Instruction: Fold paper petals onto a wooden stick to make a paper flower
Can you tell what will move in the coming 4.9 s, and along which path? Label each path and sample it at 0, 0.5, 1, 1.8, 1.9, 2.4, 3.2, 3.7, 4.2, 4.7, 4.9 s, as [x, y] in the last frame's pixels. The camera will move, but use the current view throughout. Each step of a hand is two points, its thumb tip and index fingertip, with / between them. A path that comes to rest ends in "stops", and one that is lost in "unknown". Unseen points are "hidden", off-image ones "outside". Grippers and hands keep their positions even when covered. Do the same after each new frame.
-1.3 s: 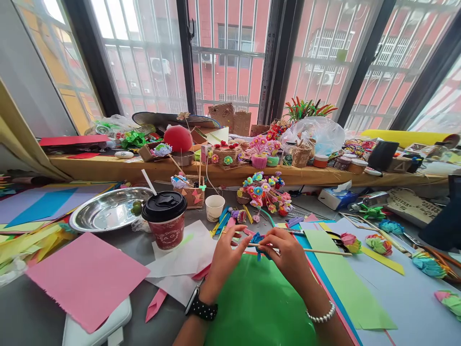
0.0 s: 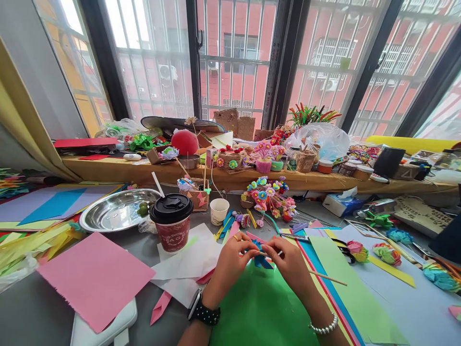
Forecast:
thin wooden stick: [297, 267] [297, 274] [296, 267] [299, 254] [297, 255] [303, 273] [300, 276] [300, 275] [300, 274] [297, 267] [293, 264]
left hand: [260, 250]/[262, 253] [263, 254]/[265, 255] [260, 252]/[263, 255] [257, 249]/[258, 253] [258, 248]/[258, 252] [261, 254]/[264, 256] [262, 254]/[264, 254] [262, 253]/[264, 254] [263, 253]/[265, 254] [242, 230]/[246, 228] [236, 226]/[245, 229]
right hand: [264, 245]/[263, 254] [263, 247]/[267, 260] [263, 255]/[262, 256] [263, 250]/[257, 252] [263, 250]/[258, 252] [263, 248]/[266, 260] [263, 251]/[266, 265] [263, 251]/[265, 266] [263, 251]/[267, 264] [264, 247]/[265, 256] [263, 247]/[264, 257]

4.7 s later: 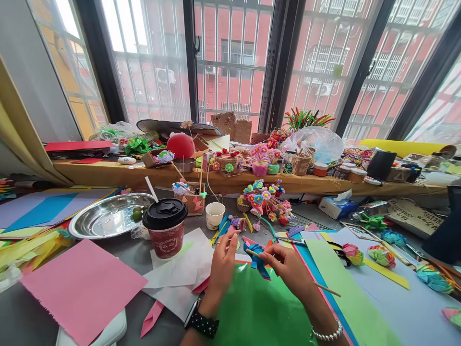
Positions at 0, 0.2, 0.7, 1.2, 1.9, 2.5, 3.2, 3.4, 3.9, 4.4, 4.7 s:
blue and pink paper flower: [258, 258] [257, 258] [252, 255] [250, 255] [250, 252] [248, 247] stops
thin wooden stick: [293, 273] [288, 270] [283, 267] [282, 267] stops
left hand: [237, 235]/[241, 233] [232, 232]/[241, 234] [237, 233]/[254, 240] [247, 240]/[254, 234] [248, 244]/[253, 233] [246, 242]/[252, 231] [245, 242]/[254, 233] [238, 240]/[252, 232] [230, 232]/[249, 229] [240, 242]/[249, 230] [240, 242]/[249, 230]
right hand: [260, 253]/[261, 262] [259, 253]/[260, 262] [257, 255]/[258, 263] [254, 259]/[256, 267] [252, 262]/[254, 265] [256, 261]/[256, 261] [256, 260]/[256, 262] [256, 260]/[257, 262] [251, 262]/[253, 265] stops

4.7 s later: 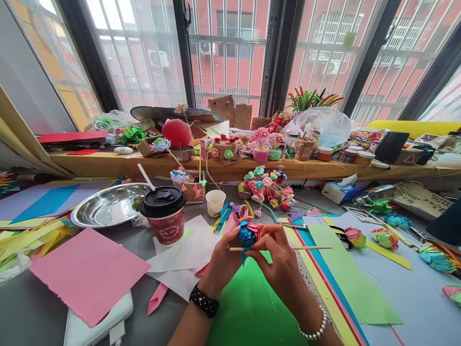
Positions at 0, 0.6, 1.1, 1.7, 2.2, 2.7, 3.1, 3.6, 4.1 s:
thin wooden stick: [281, 248] [281, 249] [281, 248] [280, 249] [286, 254] [284, 256] [284, 252] [291, 247] [291, 247]
left hand: [240, 227]/[249, 216] [240, 228]/[250, 217] [240, 228]/[249, 217] [241, 229]/[250, 217] [236, 226]/[247, 217] [238, 229]/[249, 218] [246, 229]/[254, 219] [230, 219]/[244, 211] [232, 218]/[249, 218]
right hand: [252, 248]/[254, 251] [251, 248]/[254, 251] [251, 248]/[255, 252] [252, 247]/[253, 247] [252, 252]/[259, 245] [256, 249]/[258, 247] [259, 241]/[260, 242] [266, 236]/[262, 233] [268, 237]/[262, 235]

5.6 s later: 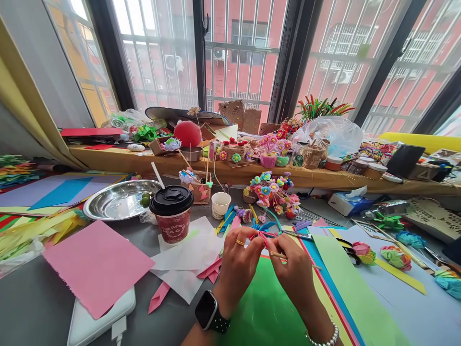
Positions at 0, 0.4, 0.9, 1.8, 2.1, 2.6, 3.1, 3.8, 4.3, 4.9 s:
blue and pink paper flower: [261, 236] [259, 239] [263, 259] [268, 290] [268, 290] [270, 287] [268, 284] [266, 269] [264, 261] [262, 255]
thin wooden stick: [293, 260] [296, 258] [296, 261] [298, 270] [299, 273] [300, 272] [298, 270] [294, 263] [293, 264] [294, 260]
left hand: [259, 245]/[263, 243] [256, 242]/[258, 243] [266, 256]/[263, 257] [271, 276]/[267, 271] [270, 277]/[267, 272] [271, 269]/[269, 269] [267, 263]/[266, 266] [264, 255]/[264, 257] [261, 250]/[263, 253] [257, 249]/[260, 250]
right hand: [269, 243]/[270, 255] [269, 247]/[266, 234] [268, 253]/[267, 251] [269, 269]/[273, 270] [269, 268]/[273, 270] [270, 264]/[274, 267] [267, 261]/[272, 266] [269, 254]/[267, 256] stops

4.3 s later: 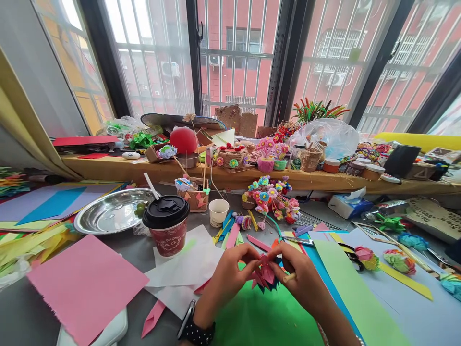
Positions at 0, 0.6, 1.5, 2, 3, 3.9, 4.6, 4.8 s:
blue and pink paper flower: [264, 272] [262, 266] [262, 262] [261, 258] [261, 261] [265, 260] [259, 264] [259, 263]
left hand: [261, 260]/[263, 264] [257, 259]/[260, 261] [254, 257]/[260, 259] [255, 255]/[259, 256] [259, 254]/[262, 254] [270, 259]/[271, 253] stops
right hand: [270, 262]/[267, 262] [270, 263]/[266, 264] [269, 260]/[263, 259] [268, 260]/[261, 254] [271, 255]/[264, 252] [272, 251]/[271, 241] [274, 257]/[267, 249] [274, 254]/[267, 250]

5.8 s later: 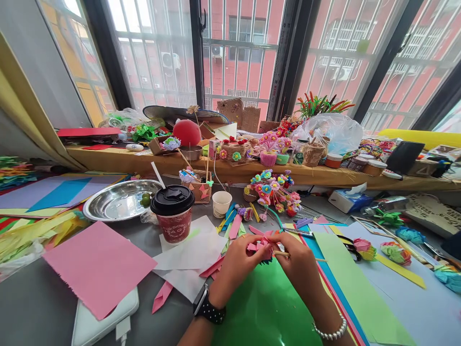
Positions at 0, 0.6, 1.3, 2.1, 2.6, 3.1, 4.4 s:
left hand: [270, 245]/[271, 242] [270, 248]/[271, 242] [272, 248]/[273, 241] [263, 239]/[264, 243] [261, 237]/[259, 243] [255, 232]/[254, 239] [274, 252]/[271, 237]

